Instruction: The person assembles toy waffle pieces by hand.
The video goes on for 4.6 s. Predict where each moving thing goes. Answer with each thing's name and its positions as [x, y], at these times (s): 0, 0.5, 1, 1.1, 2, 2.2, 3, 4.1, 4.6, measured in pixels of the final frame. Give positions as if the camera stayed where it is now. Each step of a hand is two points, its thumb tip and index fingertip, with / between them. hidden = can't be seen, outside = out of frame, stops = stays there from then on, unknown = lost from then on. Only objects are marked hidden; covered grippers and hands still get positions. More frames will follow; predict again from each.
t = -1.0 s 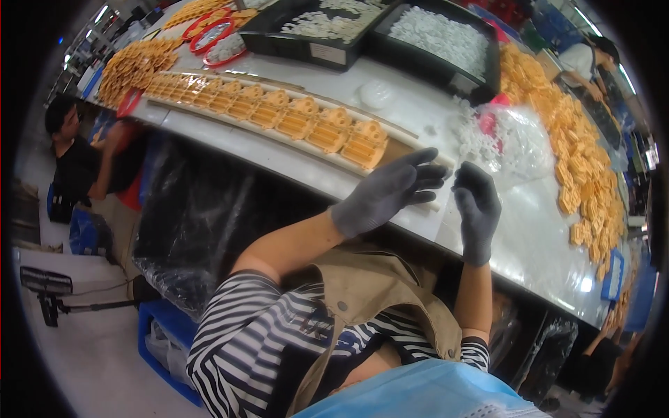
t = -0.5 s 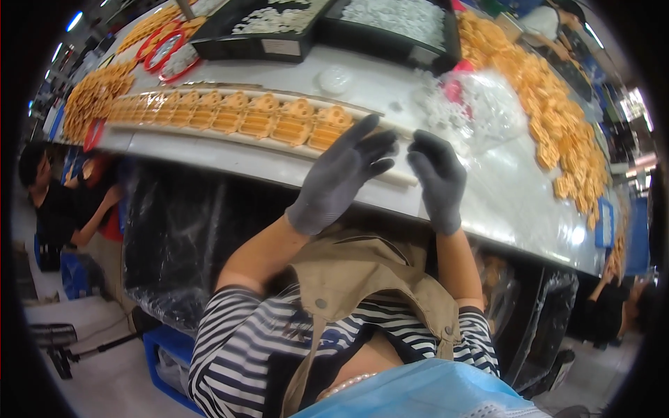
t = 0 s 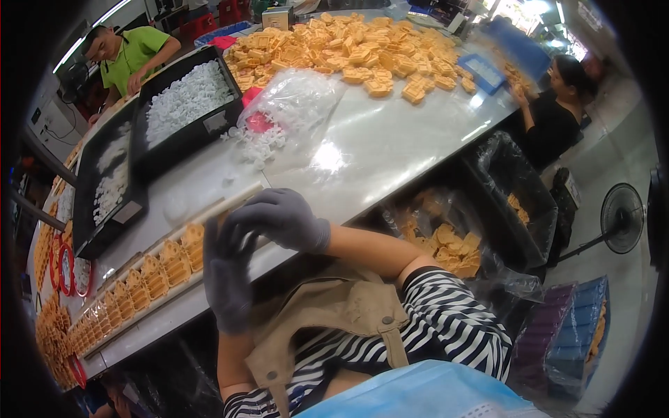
thin clear strip of tape: hidden [277, 210] [258, 201] [257, 202] [263, 225] [262, 223] [259, 215] hidden hidden
left hand: [211, 262]/[213, 216] [214, 263]/[209, 216] [246, 249]/[229, 202] [243, 248]/[224, 203] [259, 245]/[235, 206] [254, 246]/[237, 207] [224, 243]/[230, 212] [225, 210]/[237, 197] [232, 190]/[247, 169]
right hand: [247, 228]/[236, 220] [253, 214]/[249, 200] [278, 190]/[278, 201] [276, 198]/[276, 205] [267, 213]/[266, 220] [265, 209]/[261, 222] [273, 217]/[266, 204] [307, 91]/[317, 88] [299, 118]/[292, 113]

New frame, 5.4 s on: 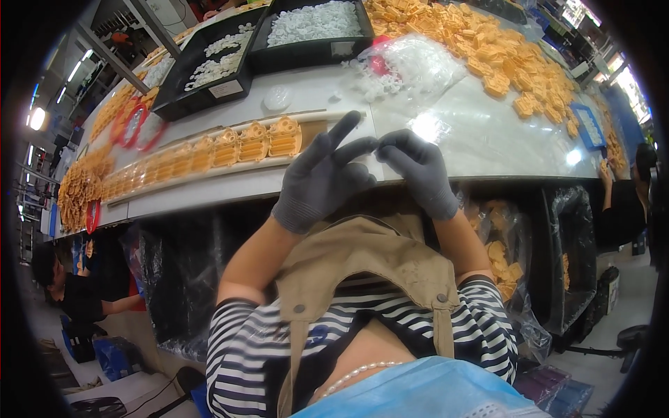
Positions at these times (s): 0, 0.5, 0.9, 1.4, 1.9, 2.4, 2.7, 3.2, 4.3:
thin clear strip of tape: [374, 152] [379, 134] [363, 137] [363, 151] [371, 103] [414, 76] [426, 89] hidden hidden
left hand: [315, 133]/[356, 116] [367, 165]/[364, 115] [357, 146]/[341, 108] [339, 154]/[354, 125] [342, 92]/[359, 86] [406, 67]/[401, 61] [384, 71]/[389, 60] [342, 59]/[348, 56] [489, 182]/[504, 172]
right hand: [384, 152]/[376, 146] [392, 144]/[384, 133] [376, 155]/[362, 144] [378, 139]/[366, 132] [383, 97]/[373, 95] [424, 74]/[412, 76] [457, 103]/[446, 105] [405, 347]/[402, 352] [415, 386]/[414, 386]

